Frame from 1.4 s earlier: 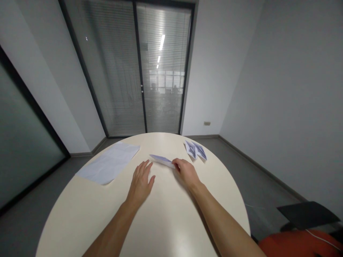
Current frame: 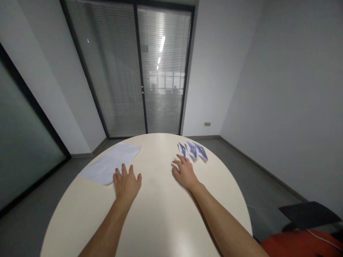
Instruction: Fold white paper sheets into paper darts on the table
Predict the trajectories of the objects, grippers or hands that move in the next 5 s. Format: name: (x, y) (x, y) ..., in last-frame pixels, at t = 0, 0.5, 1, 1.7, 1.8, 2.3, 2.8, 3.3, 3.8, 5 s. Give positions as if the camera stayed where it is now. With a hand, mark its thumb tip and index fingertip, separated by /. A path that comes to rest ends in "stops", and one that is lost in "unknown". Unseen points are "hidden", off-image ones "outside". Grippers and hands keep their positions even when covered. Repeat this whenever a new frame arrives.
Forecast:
white paper sheet: (112, 163) (147, 168) (164, 195) (167, 199) (167, 199) (166, 196) (162, 181) (160, 179) (159, 176) (160, 174)
left hand: (138, 174)/(132, 167) (168, 184)/(168, 181) (160, 183)/(162, 172) (160, 183)/(160, 173) (160, 184)/(159, 173) (164, 188)/(164, 175) (160, 183)/(159, 174) (156, 180)/(157, 171) (153, 177)/(155, 170) (159, 181)/(158, 171)
right hand: (175, 168)/(173, 163) (171, 169)/(169, 165) (168, 180)/(161, 174) (166, 179)/(167, 166) (167, 177)/(167, 166) (168, 174)/(169, 164) (165, 180)/(163, 169) (163, 184)/(161, 171) (160, 181)/(156, 174) (164, 177)/(163, 169)

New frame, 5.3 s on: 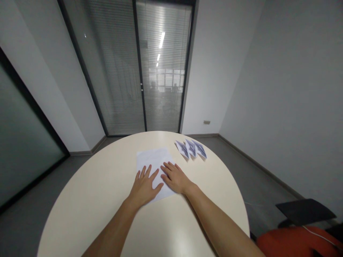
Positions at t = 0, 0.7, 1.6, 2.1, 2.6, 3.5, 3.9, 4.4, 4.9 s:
white paper sheet: (158, 172) (159, 174) (160, 193) (159, 197) (156, 190) (156, 170) (155, 168) (156, 166) (156, 164)
left hand: (161, 183)/(158, 170) (161, 187)/(159, 172) (158, 181)/(158, 173) (158, 183)/(157, 170) (154, 177)/(152, 165) (155, 176)/(156, 171) (158, 179)/(157, 171) (156, 178)/(156, 172) (157, 186)/(159, 173)
right hand: (162, 175)/(161, 167) (162, 177)/(161, 167) (162, 182)/(159, 173) (162, 178)/(163, 165) (162, 185)/(158, 173) (161, 181)/(158, 172) (161, 179)/(158, 171) (160, 189)/(158, 171) (160, 189)/(159, 170)

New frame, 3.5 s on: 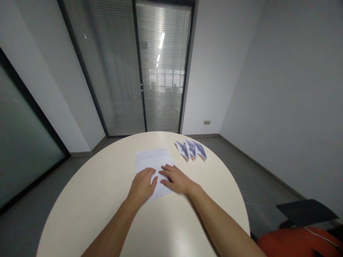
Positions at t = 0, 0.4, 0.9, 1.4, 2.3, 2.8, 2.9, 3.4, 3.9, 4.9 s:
white paper sheet: (156, 171) (155, 169) (156, 167) (156, 165) (157, 163) (157, 164) (156, 164) (156, 163) (157, 164) (160, 162)
left hand: (155, 177)/(156, 172) (158, 180)/(157, 172) (156, 179)/(157, 173) (158, 187)/(159, 174) (155, 179)/(156, 174) (154, 176)/(154, 177) (154, 175)/(154, 176) (148, 172)/(149, 170) (145, 168)/(145, 165) (141, 167)/(138, 161)
right hand: (161, 182)/(158, 173) (162, 180)/(158, 172) (160, 190)/(158, 171) (160, 190)/(160, 170) (164, 184)/(161, 172) (168, 172)/(167, 173) (169, 170)/(168, 172) (172, 164)/(171, 164) (175, 162)/(174, 162) (180, 159)/(178, 155)

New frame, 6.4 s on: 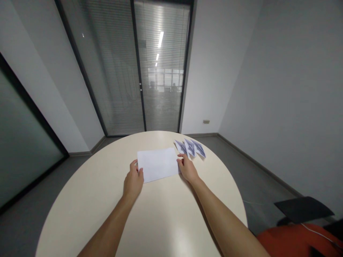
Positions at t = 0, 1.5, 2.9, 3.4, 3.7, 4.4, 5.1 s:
white paper sheet: (159, 165) (161, 177) (159, 175) (158, 172) (155, 170) (158, 167) (157, 164)
left hand: (141, 168)/(137, 161) (156, 178)/(159, 172) (157, 179)/(154, 168) (152, 176)/(150, 168) (151, 175)/(150, 167) (157, 178)/(159, 174) (151, 171)/(153, 175)
right hand: (178, 159)/(178, 156) (163, 175)/(158, 167) (161, 178)/(159, 165) (167, 172)/(165, 165) (162, 185)/(159, 172) (163, 178)/(162, 169) (167, 170)/(166, 170)

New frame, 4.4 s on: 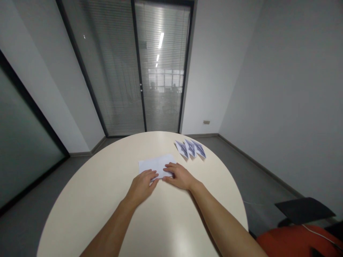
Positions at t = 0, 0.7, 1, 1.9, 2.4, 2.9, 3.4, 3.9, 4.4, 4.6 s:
white paper sheet: (158, 168) (157, 165) (158, 166) (160, 162) (158, 161) (159, 161) (160, 168) (161, 178) (156, 171) (155, 170)
left hand: (157, 179)/(159, 175) (151, 172)/(153, 176) (147, 169)/(149, 172) (142, 165)/(144, 167) (141, 164)/(143, 163) (143, 165)/(145, 161) (144, 167)/(147, 164) (155, 178)/(158, 173) (152, 175)/(153, 169) (151, 174)/(151, 169)
right hand: (163, 179)/(162, 170) (167, 172)/(166, 171) unknown

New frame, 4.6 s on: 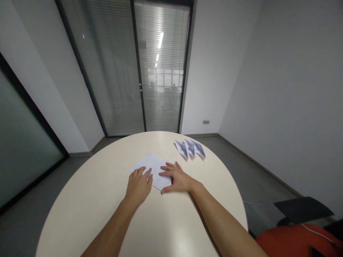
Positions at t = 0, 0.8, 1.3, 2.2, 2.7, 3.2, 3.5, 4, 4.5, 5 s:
left hand: (150, 175)/(151, 169) (149, 174)/(149, 176) (147, 171)/(147, 173) (149, 174)/(150, 175) (152, 177)/(155, 174) (155, 177)/(158, 173) (157, 180)/(161, 175) (158, 183)/(162, 178) (161, 182)/(164, 176) (160, 184)/(162, 176)
right hand: (162, 196)/(158, 175) (170, 170)/(166, 167) (173, 167)/(168, 164) (170, 169)/(167, 164) (172, 170)/(167, 166) (161, 180)/(156, 173) (163, 177)/(159, 168) (163, 177)/(164, 165) (162, 181)/(162, 167) (166, 175)/(165, 165)

